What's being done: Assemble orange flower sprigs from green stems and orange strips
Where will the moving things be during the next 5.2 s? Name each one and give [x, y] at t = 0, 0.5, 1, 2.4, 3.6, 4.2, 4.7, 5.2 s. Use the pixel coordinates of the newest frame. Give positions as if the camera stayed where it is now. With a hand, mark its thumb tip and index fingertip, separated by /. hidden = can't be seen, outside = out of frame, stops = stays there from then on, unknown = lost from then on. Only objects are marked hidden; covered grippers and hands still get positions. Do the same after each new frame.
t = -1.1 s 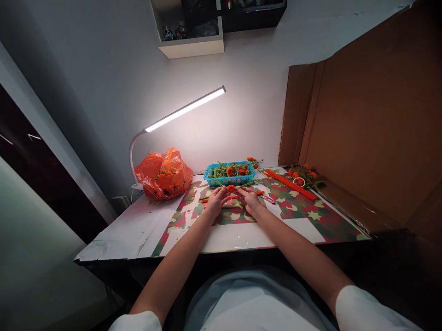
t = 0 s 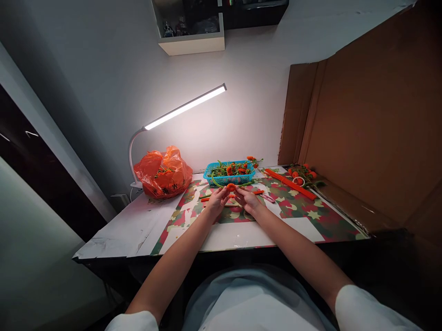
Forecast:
orange flower sprig with green stems: [231, 188] [232, 195] [229, 201] [230, 200] stops
left hand: [228, 186]/[226, 188] [229, 195]/[230, 198] [230, 199]/[229, 199] [231, 195]/[233, 197] [233, 190]/[232, 199] [233, 191]/[228, 200] [229, 185]/[232, 195] [233, 190]/[230, 200]
right hand: [234, 186]/[237, 187] [233, 195]/[233, 192] [231, 195]/[233, 195] [234, 195]/[232, 197] [233, 195]/[232, 199] [230, 201]/[230, 205] [229, 203]/[228, 205] [232, 197]/[232, 199]

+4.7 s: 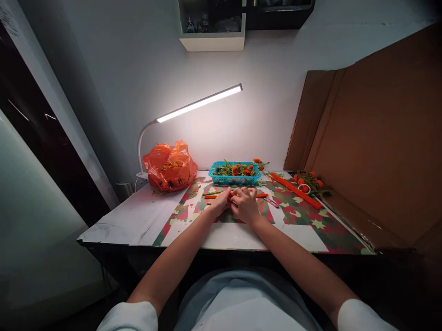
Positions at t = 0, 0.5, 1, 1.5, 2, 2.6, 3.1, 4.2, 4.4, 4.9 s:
orange flower sprig with green stems: [231, 197] [233, 196] [233, 195] [232, 195] [232, 196] [234, 195] [233, 195] [240, 197] [236, 194] [235, 189]
left hand: [233, 185]/[235, 195] [237, 190]/[233, 200] [234, 186]/[234, 197] [233, 186]/[231, 198] [233, 188]/[234, 196] [237, 198]/[237, 198] [232, 189]/[233, 195] [240, 197]/[240, 192] [234, 188]/[236, 189] [236, 190]/[232, 189]
right hand: [231, 203]/[231, 204] [236, 197]/[235, 199] [234, 198]/[234, 196] [236, 200]/[233, 201] [237, 195]/[237, 201] [237, 196]/[238, 203] [238, 195]/[238, 202] [238, 192]/[239, 200] [236, 192]/[237, 197] [238, 190]/[239, 190]

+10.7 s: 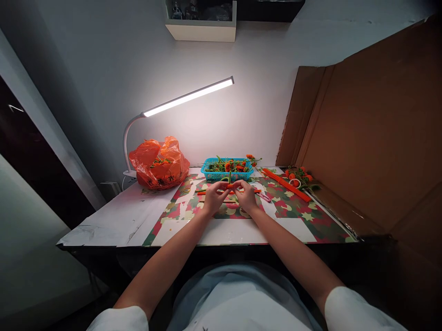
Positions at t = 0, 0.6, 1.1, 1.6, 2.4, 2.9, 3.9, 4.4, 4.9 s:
left hand: [233, 189]/[230, 185] [232, 188]/[230, 188] [231, 188]/[231, 189] [228, 185]/[229, 185] [228, 184]/[229, 188] [223, 186]/[225, 185] [231, 190]/[230, 188] [231, 191]/[230, 189] [229, 186]/[227, 185]

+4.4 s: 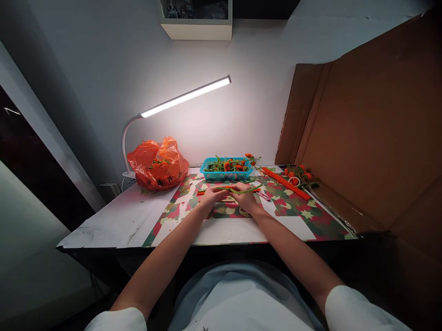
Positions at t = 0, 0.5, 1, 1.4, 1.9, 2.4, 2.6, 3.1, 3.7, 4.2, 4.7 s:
right hand: [227, 191]/[225, 189] [228, 189]/[229, 184] [226, 191]/[226, 188] [227, 190]/[225, 187] [227, 191]/[225, 186] [226, 192]/[226, 179] [228, 193]/[225, 178] [227, 193]/[225, 191] [229, 187]/[229, 187] [230, 186]/[230, 188] [230, 190]/[227, 191]

